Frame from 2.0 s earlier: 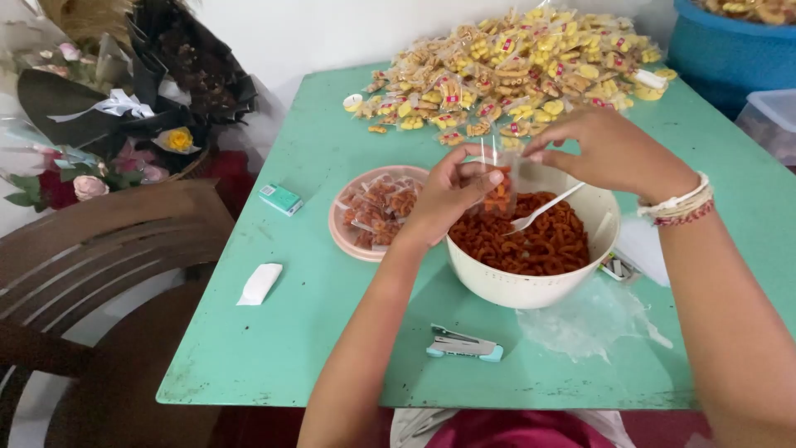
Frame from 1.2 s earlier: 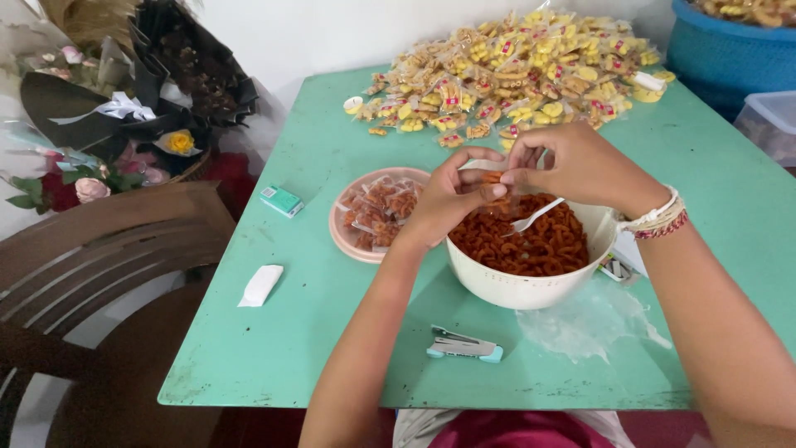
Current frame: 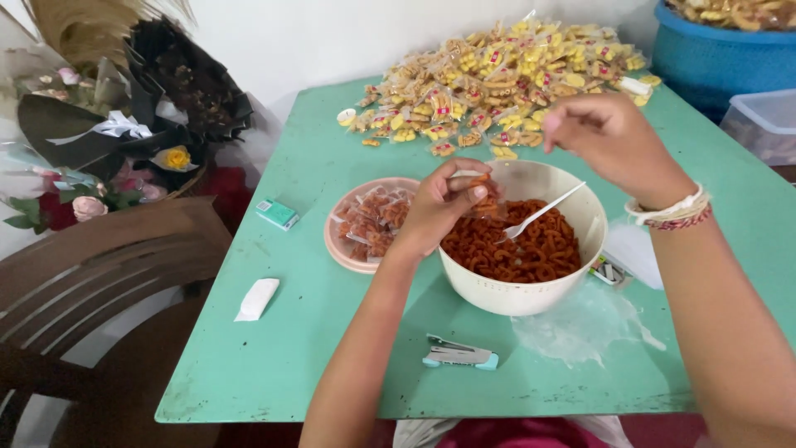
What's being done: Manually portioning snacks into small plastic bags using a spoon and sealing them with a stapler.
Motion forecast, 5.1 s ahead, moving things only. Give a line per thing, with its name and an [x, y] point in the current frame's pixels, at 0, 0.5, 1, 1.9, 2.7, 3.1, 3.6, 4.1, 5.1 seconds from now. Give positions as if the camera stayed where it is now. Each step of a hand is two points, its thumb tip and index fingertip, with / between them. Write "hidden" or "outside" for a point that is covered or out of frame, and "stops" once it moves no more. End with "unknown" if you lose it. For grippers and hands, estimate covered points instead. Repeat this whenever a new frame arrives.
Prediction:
small clear bag of orange snacks: [484, 195] [483, 190] [474, 184] [482, 182] [483, 183] [488, 176] [491, 178] [494, 180] [492, 187]
left hand: [485, 187]/[489, 174] [495, 195]/[484, 160] [493, 194]/[482, 158] [495, 187]/[487, 163] [499, 192]/[484, 165] [491, 189]/[482, 164] [489, 191]/[485, 164] [489, 189]/[481, 164] [486, 180]/[480, 172]
right hand: [539, 118]/[546, 154] [487, 175]/[487, 176] [482, 196]/[483, 180] [494, 169]/[501, 168] [497, 170]/[502, 172] [507, 164]/[506, 171] [505, 166]/[505, 172] [508, 163]/[513, 174] [498, 189]/[501, 181]

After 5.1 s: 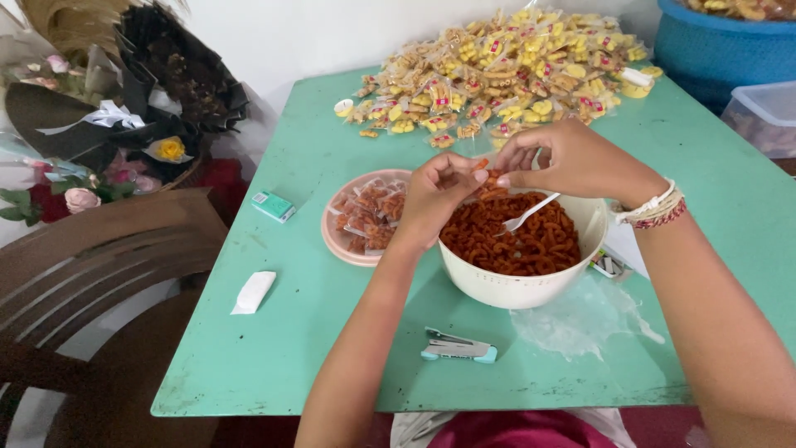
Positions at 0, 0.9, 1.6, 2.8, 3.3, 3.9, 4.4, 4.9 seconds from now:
small clear bag of orange snacks: [491, 179] [489, 178] [513, 200] [509, 209] stops
left hand: [486, 172]/[480, 164] [485, 170]/[484, 163] [511, 190]/[507, 166] [496, 183]/[504, 165] [493, 180]/[501, 165] [494, 181]/[505, 178] [500, 188]/[503, 166] [495, 183]/[505, 179]
right hand: [498, 182]/[501, 173] [487, 170]/[489, 163] [522, 185]/[517, 176] [528, 180]/[521, 174] [533, 184]/[523, 173] [534, 184]/[519, 176] [531, 177]/[519, 162] [529, 182]/[523, 177]

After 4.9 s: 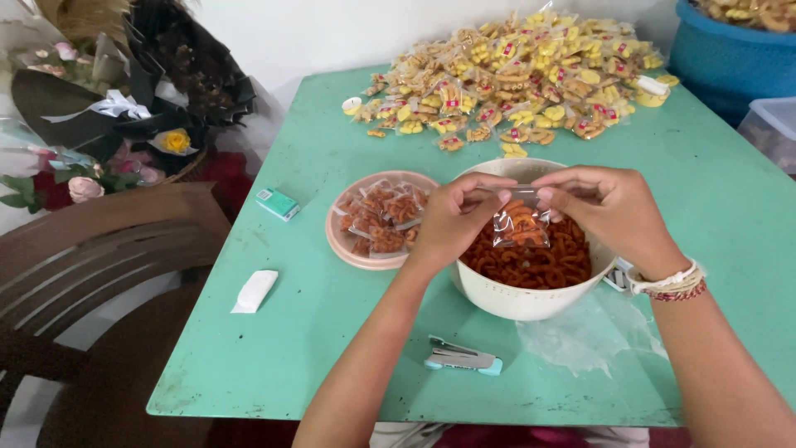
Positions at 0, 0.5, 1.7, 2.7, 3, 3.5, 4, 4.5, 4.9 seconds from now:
small clear bag of orange snacks: [521, 220] [525, 224] [501, 222] [476, 190] [476, 191] [479, 194] [495, 203] stops
light blue metal stapler: [463, 357] [463, 357] [463, 357] [463, 357] [437, 362] [598, 236] [564, 206] [554, 215] [559, 214]
left hand: [508, 193]/[518, 189] [508, 197]/[518, 180] [509, 193]/[508, 163] [501, 186]/[487, 154] [501, 188]/[485, 153] [507, 193]/[488, 156] [521, 209]/[507, 162] [527, 214]/[512, 169] [531, 217]/[516, 170]
right hand: [542, 194]/[536, 188] [551, 199]/[540, 185] [529, 208]/[530, 219] [434, 352]/[469, 338] [451, 375]/[445, 356] [629, 229]/[577, 186] [537, 209]/[543, 192] [527, 219]/[540, 205] [529, 212]/[545, 213]

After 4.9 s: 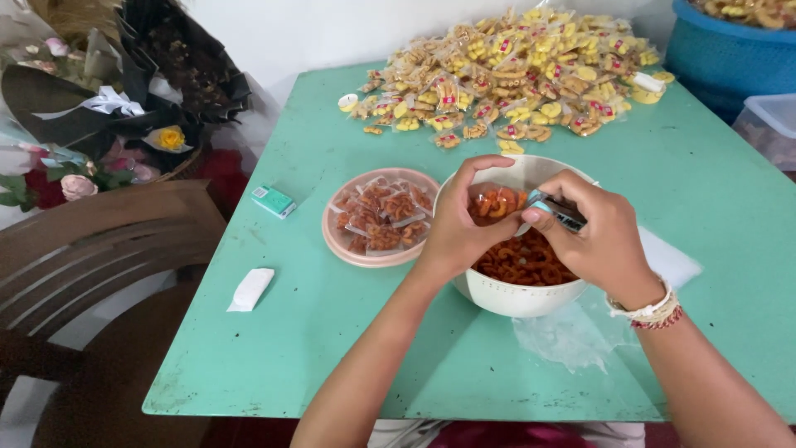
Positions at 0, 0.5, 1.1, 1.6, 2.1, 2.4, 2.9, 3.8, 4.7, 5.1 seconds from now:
small clear bag of orange snacks: [496, 203] [515, 179] [517, 180] [520, 182] [517, 180] [470, 146] [374, 187] hidden [365, 195] [365, 195]
light blue metal stapler: [556, 212] [561, 196] [545, 206] [550, 216] [555, 194] [608, 221] [437, 368] [459, 350] stops
small clear plastic bag: hidden hidden hidden hidden hidden hidden hidden [650, 254] [525, 201] [485, 185]
left hand: [528, 214]/[513, 167] [520, 206]/[510, 165] [518, 205]/[509, 171] [523, 212]/[511, 174] [520, 210]/[509, 169] [474, 179]/[452, 134] [357, 198]/[356, 174] [393, 189]/[392, 182] [525, 217]/[519, 182] [464, 178]/[468, 175]
right hand: [526, 210]/[542, 211] [541, 191]/[549, 198] [529, 208]/[511, 183] [537, 198]/[537, 217] [543, 186]/[549, 203] [581, 232]/[605, 190] [427, 390]/[427, 349] [637, 237]/[658, 231] [545, 194]/[538, 195] [526, 179]/[516, 153]

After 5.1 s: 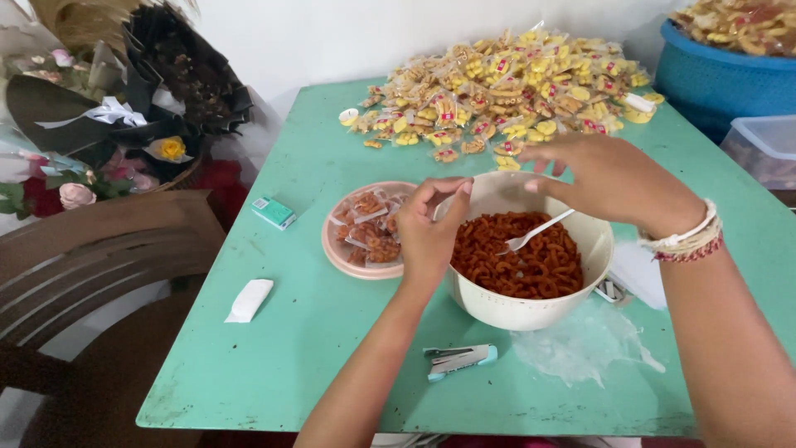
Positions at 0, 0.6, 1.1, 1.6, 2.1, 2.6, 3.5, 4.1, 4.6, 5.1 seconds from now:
white plastic spoon: [540, 230] [523, 218] [522, 208] [519, 219] [517, 207] [516, 228] [528, 212] [571, 158] [550, 168] [549, 151]
small clear plastic bag: [488, 197] [502, 198] [507, 198] [488, 197] [491, 192] [492, 193] [490, 198] [488, 204] [477, 208] [482, 198]
left hand: [467, 189]/[471, 186] [496, 202]/[489, 201] [487, 204]/[501, 185] [466, 223]/[480, 170] [469, 201]/[456, 152] [486, 197]/[475, 187] [499, 208]/[478, 176] [502, 211]/[479, 177] [500, 211]/[479, 176] [496, 205]/[475, 177]
right hand: [526, 191]/[516, 166] [546, 210]/[548, 210] [551, 194]/[553, 201] [543, 209]/[540, 206] [542, 199]/[536, 199] [534, 218]/[531, 219] [554, 197]/[546, 202] [608, 152]/[604, 153] [592, 160]/[577, 165] [594, 143]/[577, 143]

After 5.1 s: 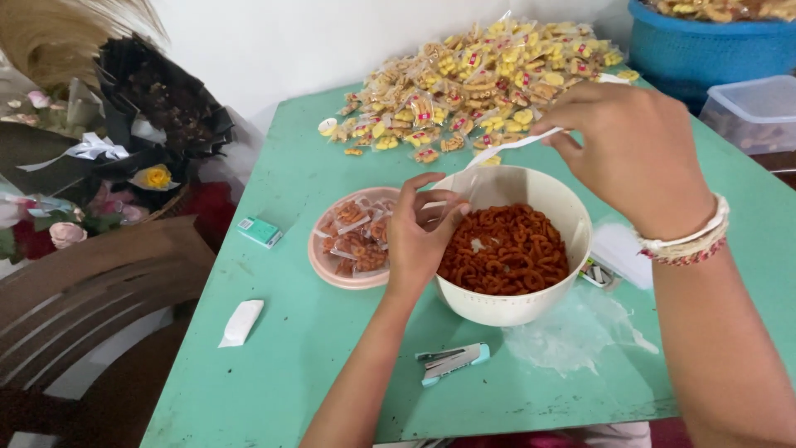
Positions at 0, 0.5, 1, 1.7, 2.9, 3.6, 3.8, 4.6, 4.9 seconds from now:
white plastic spoon: [510, 146] [503, 205] [515, 218] [508, 228] [531, 159] [495, 196] [490, 201] [508, 174] [526, 134]
left hand: [466, 204]/[443, 178] [444, 198]/[435, 175] [460, 203]/[440, 174] [467, 206]/[440, 174] stops
right hand: [556, 133]/[540, 134] [543, 182]/[529, 190] [545, 196]/[553, 203] [535, 210]/[529, 217] [588, 131]/[565, 140] [520, 177]/[513, 180] [519, 185]/[508, 187] [538, 153]/[526, 161] [567, 119]/[551, 126]

